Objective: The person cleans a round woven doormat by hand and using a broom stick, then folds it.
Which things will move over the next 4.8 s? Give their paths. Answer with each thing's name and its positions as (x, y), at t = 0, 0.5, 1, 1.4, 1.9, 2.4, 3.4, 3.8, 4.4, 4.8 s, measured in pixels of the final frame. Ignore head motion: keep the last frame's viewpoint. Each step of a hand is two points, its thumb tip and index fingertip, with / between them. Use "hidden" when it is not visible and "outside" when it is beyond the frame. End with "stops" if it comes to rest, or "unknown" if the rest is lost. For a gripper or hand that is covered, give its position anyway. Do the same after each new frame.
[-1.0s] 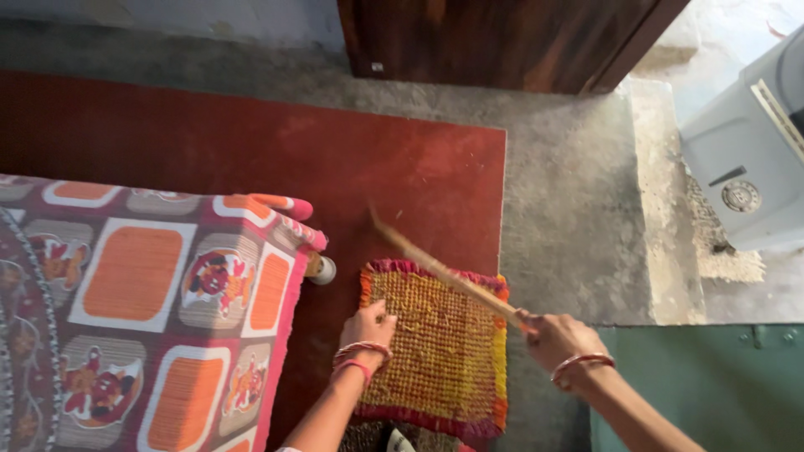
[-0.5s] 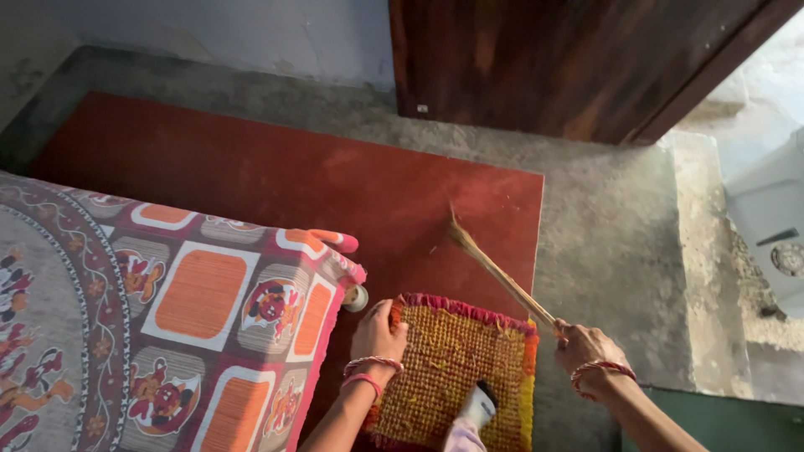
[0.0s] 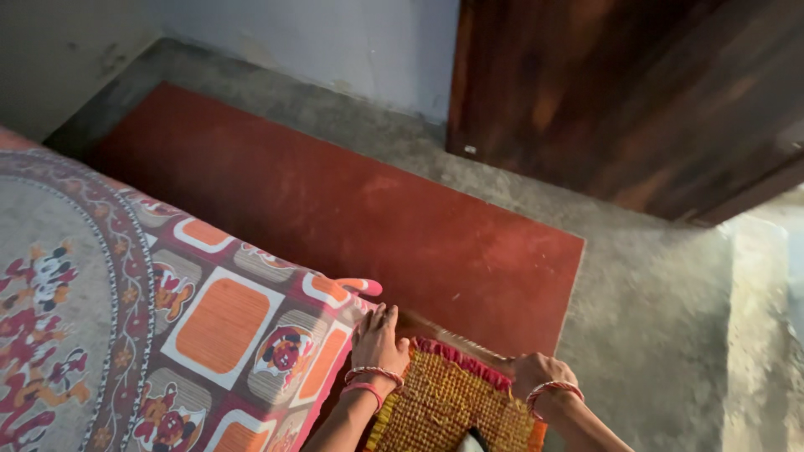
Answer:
straw hand broom: (459, 343) (438, 318) (418, 287) (402, 250) (384, 242) (372, 270) (346, 194) (346, 233) (322, 195) (317, 187)
left hand: (402, 340)/(392, 305) (381, 313)/(365, 284) (359, 295)/(345, 268) (350, 287)/(330, 262) (331, 281)/(306, 261) (327, 287)/(302, 264) (310, 268)/(285, 255) (312, 246)/(284, 236) (301, 231)/(275, 228) (286, 222)/(260, 221)
right hand: (514, 388)/(499, 367) (501, 329)/(494, 322) (480, 300)/(470, 294) (464, 273)/(457, 263) (440, 256)/(439, 252) (420, 264)/(417, 264) (402, 206)/(400, 205) (389, 212)/(385, 215) (383, 186)/(383, 187) (373, 172)/(370, 172)

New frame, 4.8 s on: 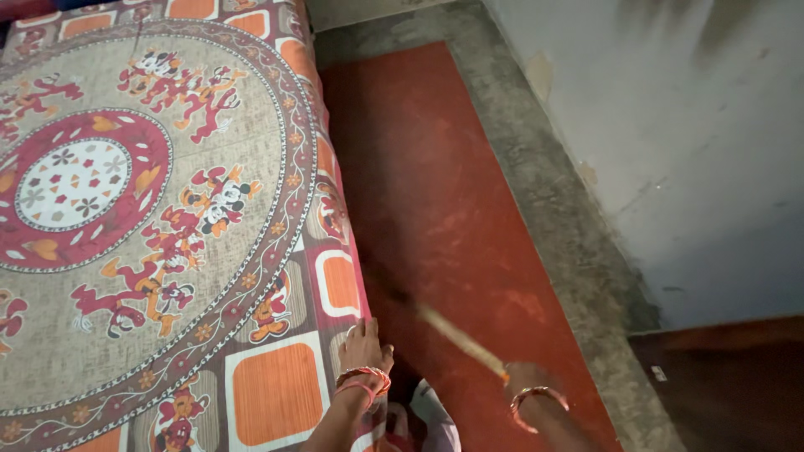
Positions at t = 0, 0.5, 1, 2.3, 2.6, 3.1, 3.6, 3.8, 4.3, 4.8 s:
straw hand broom: (450, 330) (429, 319) (467, 252) (405, 269) (445, 212) (406, 220) (447, 160) (413, 182) (453, 153) (401, 157)
left hand: (390, 349)/(372, 320) (388, 320)/(371, 295) (376, 293)/(359, 271) (370, 258)/(352, 239) (370, 249)/(352, 232) (380, 217)/(360, 201) (378, 205)/(358, 191) (384, 195)/(364, 179) (378, 167)/(361, 157) (366, 148)/(350, 133)
right hand: (515, 385)/(512, 371) (486, 349)/(479, 335) (503, 300)/(506, 295) (446, 277)/(445, 277) (480, 249)/(480, 243) (446, 224)/(445, 227) (481, 198)/(483, 193) (460, 198)/(458, 195) (485, 183)/(490, 185) (431, 165)/(431, 168)

